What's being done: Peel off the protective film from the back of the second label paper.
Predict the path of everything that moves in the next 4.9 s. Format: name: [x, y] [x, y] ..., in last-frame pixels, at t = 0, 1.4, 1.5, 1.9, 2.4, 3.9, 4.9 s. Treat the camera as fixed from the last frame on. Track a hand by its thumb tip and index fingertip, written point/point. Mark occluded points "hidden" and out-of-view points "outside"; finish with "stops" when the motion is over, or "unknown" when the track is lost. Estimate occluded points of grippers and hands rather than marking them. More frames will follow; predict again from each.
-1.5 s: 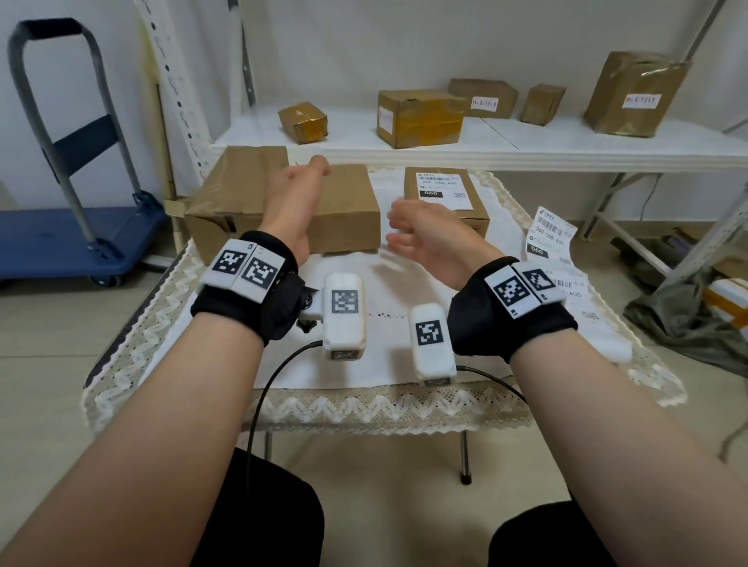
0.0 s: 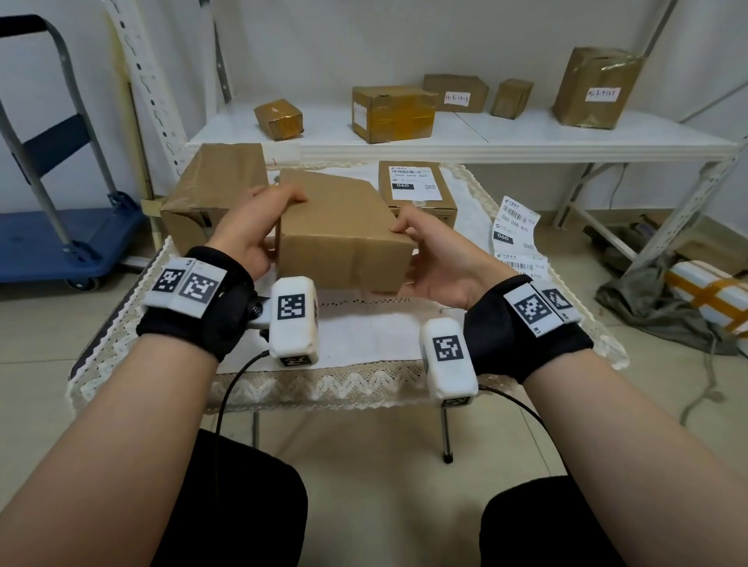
plain flat cardboard box: [341, 231] [392, 270] [385, 271] stops
white shipping label paper with backing: [518, 243] [518, 243] [518, 243] [518, 243] [518, 243] [480, 271] [464, 233]
left hand: [310, 193]/[290, 191] [356, 228]/[359, 239] [353, 229]/[354, 237] [347, 197]/[336, 203] [394, 186]/[392, 189] [504, 293]/[511, 240] [461, 208]/[450, 216]
right hand: [386, 233]/[380, 241] [430, 243]/[428, 252] [430, 249]/[426, 253] [480, 211]/[478, 215] [526, 247]/[538, 240] [496, 231]/[503, 211] [460, 216]/[474, 216]

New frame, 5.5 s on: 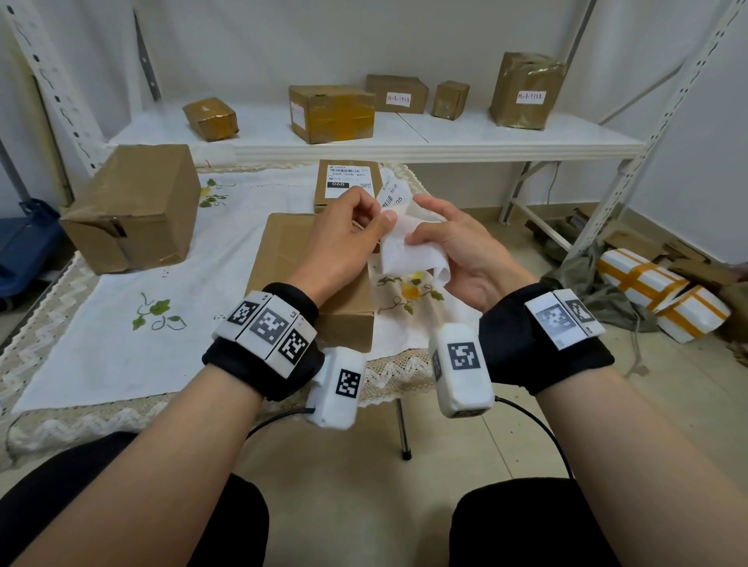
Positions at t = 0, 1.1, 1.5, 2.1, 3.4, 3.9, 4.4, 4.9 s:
white shipping label paper with backing: [407, 236] [406, 243] [405, 258] [400, 246] [407, 239] stops
left hand: [389, 209]/[381, 217] [382, 209]/[381, 215] [391, 214]/[391, 219] [381, 209]/[382, 211] [372, 200]/[374, 203] [376, 202]/[377, 206] [378, 202]/[378, 207] [400, 210]/[392, 209]
right hand: [406, 242]/[411, 199] [414, 229]/[405, 212] [390, 214]/[385, 231] [398, 217]/[404, 224] [400, 222]/[424, 227] [396, 225]/[410, 226] [397, 226]/[406, 220] [408, 215]/[400, 218]

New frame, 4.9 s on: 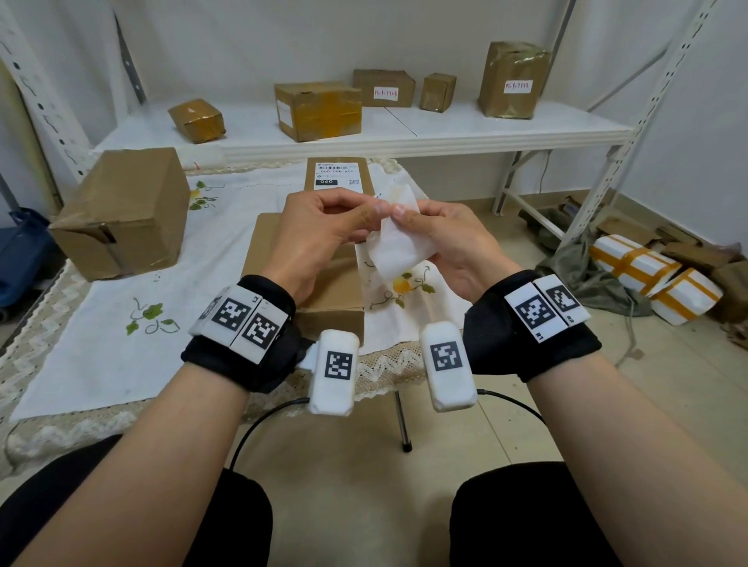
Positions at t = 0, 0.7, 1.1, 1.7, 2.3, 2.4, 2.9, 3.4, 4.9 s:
left hand: [385, 205]/[378, 204] [372, 216]/[367, 211] [368, 219]/[363, 213] [368, 224]/[364, 219] [366, 225]/[363, 223] [364, 223]/[360, 221] [364, 224]/[358, 224] [364, 227]/[360, 223] [363, 211]/[349, 215]
right hand: [395, 210]/[387, 213] [384, 222]/[379, 213] [382, 229]/[380, 227] [385, 251]/[384, 244] [395, 254]/[387, 251] [396, 250]/[389, 250] [382, 231]/[384, 223] [388, 238]/[391, 226] [390, 221]/[415, 226]

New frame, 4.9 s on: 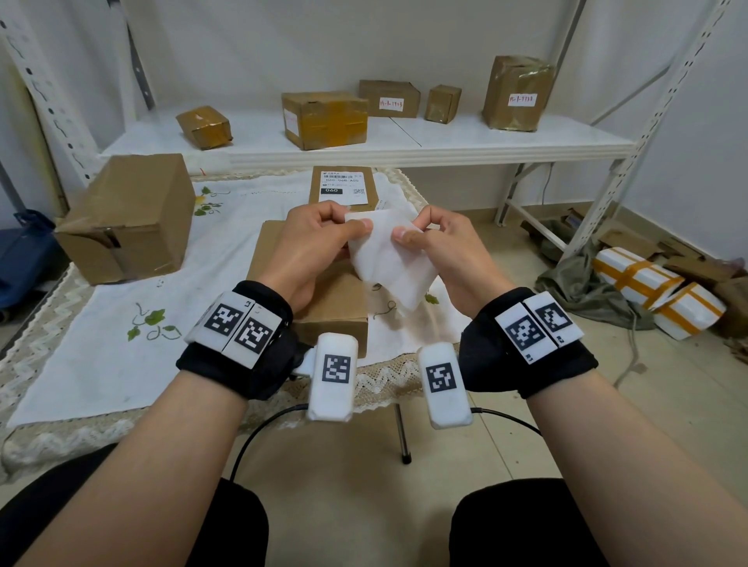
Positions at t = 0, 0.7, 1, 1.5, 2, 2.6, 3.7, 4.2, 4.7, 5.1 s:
white shipping label paper with backing: [389, 250] [392, 249] [391, 248] [392, 248] [404, 250] [393, 244] [396, 245] [394, 246] [395, 251] [391, 251]
left hand: [369, 221]/[355, 225] [370, 218]/[359, 223] [368, 216]/[354, 221] [370, 211]/[361, 227] [388, 244]/[384, 236] [375, 247]/[366, 238] [375, 247]/[366, 233] [368, 254]/[371, 231] [383, 267]/[381, 225] [376, 227]/[368, 224]
right hand: [395, 232]/[420, 237] [395, 226]/[406, 235] [400, 227]/[419, 234] [377, 260]/[381, 251] [387, 249]/[386, 250] [385, 248]/[390, 250] [384, 263]/[386, 239] [388, 241]/[385, 241] [382, 244]/[394, 243] [377, 247]/[389, 245]

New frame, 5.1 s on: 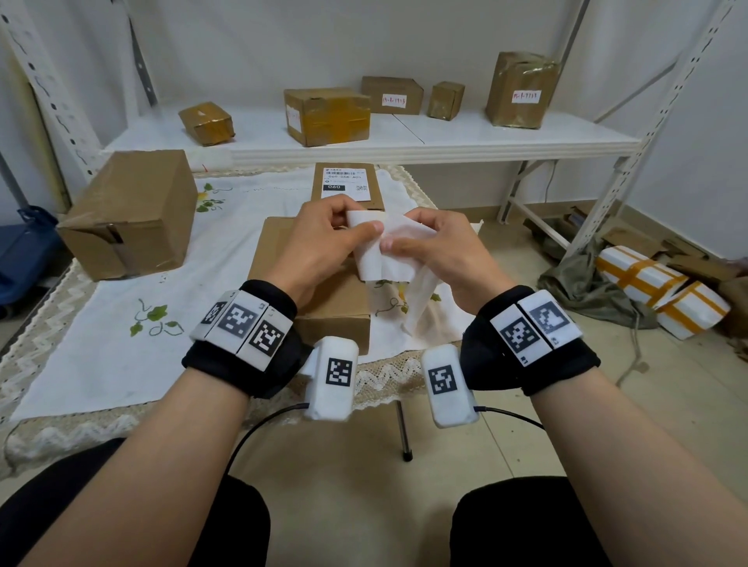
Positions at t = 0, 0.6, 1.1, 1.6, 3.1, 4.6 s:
white shipping label paper with backing: [394, 248] [396, 245] [395, 243] [397, 243] [396, 242] [405, 233]
left hand: [379, 223]/[371, 221] [369, 221]/[360, 221] [363, 216]/[356, 218] [368, 215]/[357, 220] [376, 214]/[360, 222] [379, 212]/[366, 223]
right hand: [380, 244]/[392, 241] [396, 221]/[416, 235] [393, 228]/[412, 233] [388, 251]/[388, 237] [385, 263]/[390, 244] [434, 247]/[418, 246]

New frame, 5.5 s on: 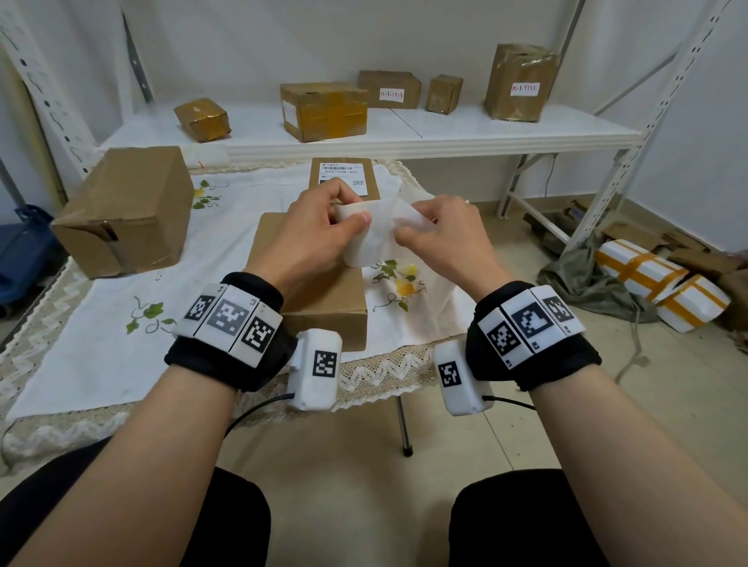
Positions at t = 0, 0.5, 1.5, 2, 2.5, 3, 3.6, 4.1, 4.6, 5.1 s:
left hand: [367, 211]/[361, 213] [362, 210]/[356, 213] [359, 207]/[354, 212] [354, 195]/[356, 170] [348, 204]/[377, 193] [354, 206]/[382, 188] [356, 203]/[380, 180] [352, 200]/[377, 176] [351, 198]/[373, 174] [337, 190]/[344, 150]
right hand: [399, 228]/[415, 246] [400, 208]/[407, 236] [407, 205]/[404, 225] [401, 214]/[404, 222] [405, 202]/[410, 210] [395, 211]/[401, 216] [411, 207]/[421, 214] [419, 209]/[431, 211] [419, 207]/[428, 205] [381, 219]/[398, 201]

